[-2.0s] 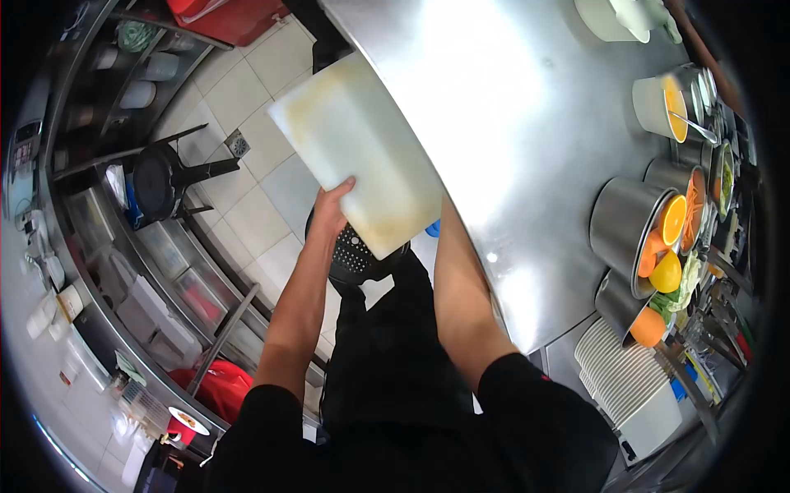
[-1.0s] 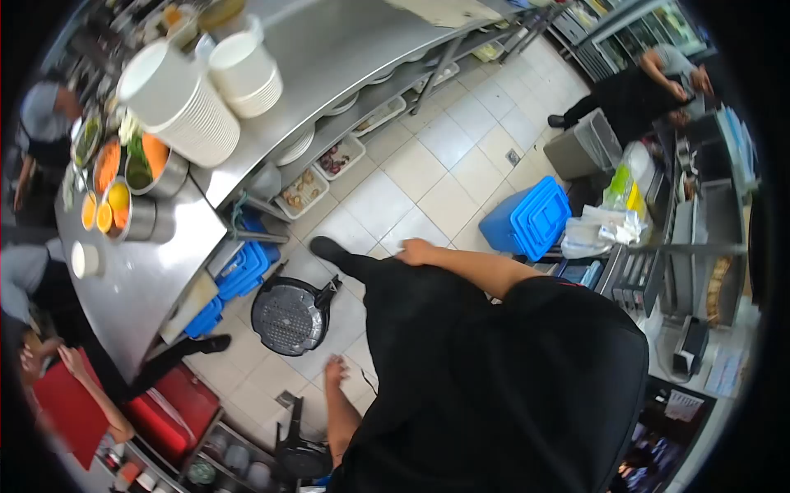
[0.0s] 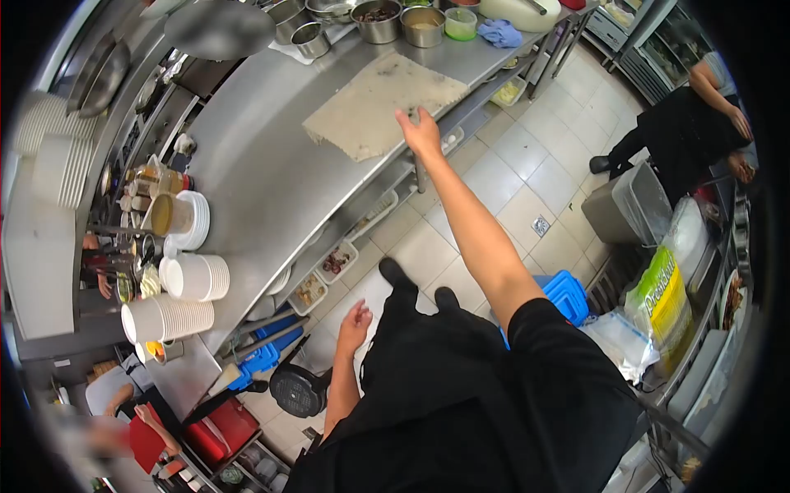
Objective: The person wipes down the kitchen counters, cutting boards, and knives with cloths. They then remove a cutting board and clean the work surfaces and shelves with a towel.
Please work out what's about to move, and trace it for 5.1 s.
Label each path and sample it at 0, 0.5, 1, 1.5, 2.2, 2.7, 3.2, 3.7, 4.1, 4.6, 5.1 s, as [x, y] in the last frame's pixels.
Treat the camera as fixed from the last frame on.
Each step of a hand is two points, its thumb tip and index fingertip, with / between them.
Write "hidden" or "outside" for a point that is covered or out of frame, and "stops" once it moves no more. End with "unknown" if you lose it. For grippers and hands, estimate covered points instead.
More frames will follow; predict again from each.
beige towel: [383, 105] [368, 106] [339, 194] [417, 262] [434, 221] [445, 195] [403, 149] [422, 137] [521, 119] [423, 150] [456, 104]
left hand: [368, 310]/[362, 297] [331, 297]/[331, 298] [376, 295]/[373, 299] [503, 323]/[503, 326] [543, 315]/[544, 318] [493, 312]/[491, 315] [531, 316]/[530, 320] [534, 279]/[530, 284] [529, 275]/[526, 278] [535, 282]/[533, 285] [527, 285]/[520, 292]
right hand: [396, 111]/[416, 109] [359, 62]/[369, 50] [311, 213]/[297, 214] [403, 255]/[398, 251] [341, 237]/[328, 239] [429, 191]/[433, 189] [399, 128]/[395, 135] [429, 134]/[427, 129] [504, 109]/[504, 101] [426, 150]/[428, 148] [460, 79]/[445, 78]

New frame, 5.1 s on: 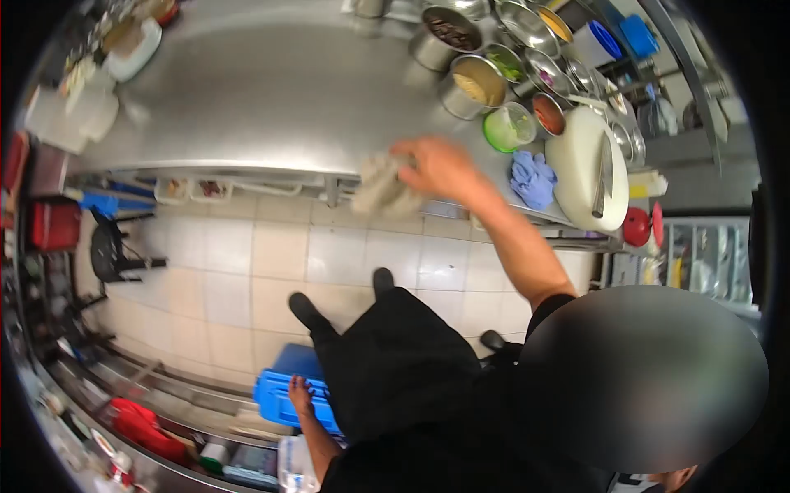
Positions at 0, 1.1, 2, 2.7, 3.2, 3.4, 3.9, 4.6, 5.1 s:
beige towel: [385, 186] [483, 193] [457, 193] [500, 125] [440, 120] [429, 141] [443, 144] [526, 212] [464, 168]
steel pot of noodles: [473, 86] [462, 85] [424, 71] [424, 71] [425, 72] [420, 71] [459, 83] stops
blue cloth: [532, 179] [532, 179] [532, 179] [532, 179] [532, 179] [532, 179] [532, 179] [506, 194] [473, 180]
left hand: [300, 374]/[294, 371] [448, 79]/[437, 79] [457, 111]/[447, 119] [491, 111]/[470, 97] [407, 73]/[395, 70] [404, 73]/[395, 67] [426, 95]/[404, 80] [506, 209]/[513, 188] [441, 192]/[447, 166]
right hand: [406, 172]/[397, 153] [510, 205]/[510, 190] [484, 197]/[481, 188] [512, 135]/[516, 124] [463, 119]/[470, 101] [443, 142]/[430, 127] [449, 178]/[452, 174] [548, 230]/[551, 220] [466, 196]/[471, 176]

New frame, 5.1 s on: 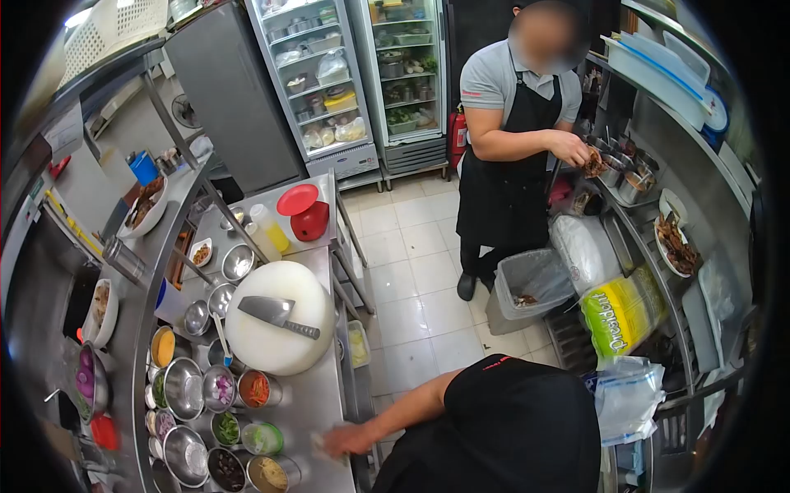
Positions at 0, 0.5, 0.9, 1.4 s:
beige towel: [327, 445] [353, 435] [316, 407] [316, 407]
blue cloth: [334, 449] [336, 483] [316, 474] hidden
left hand: [352, 470]/[332, 470] [344, 469]/[323, 472] [337, 452]/[320, 449] [423, 397]/[420, 376]
right hand: [348, 450]/[332, 452] [345, 432]/[331, 435] [365, 420]/[346, 416] [513, 405]/[513, 404]

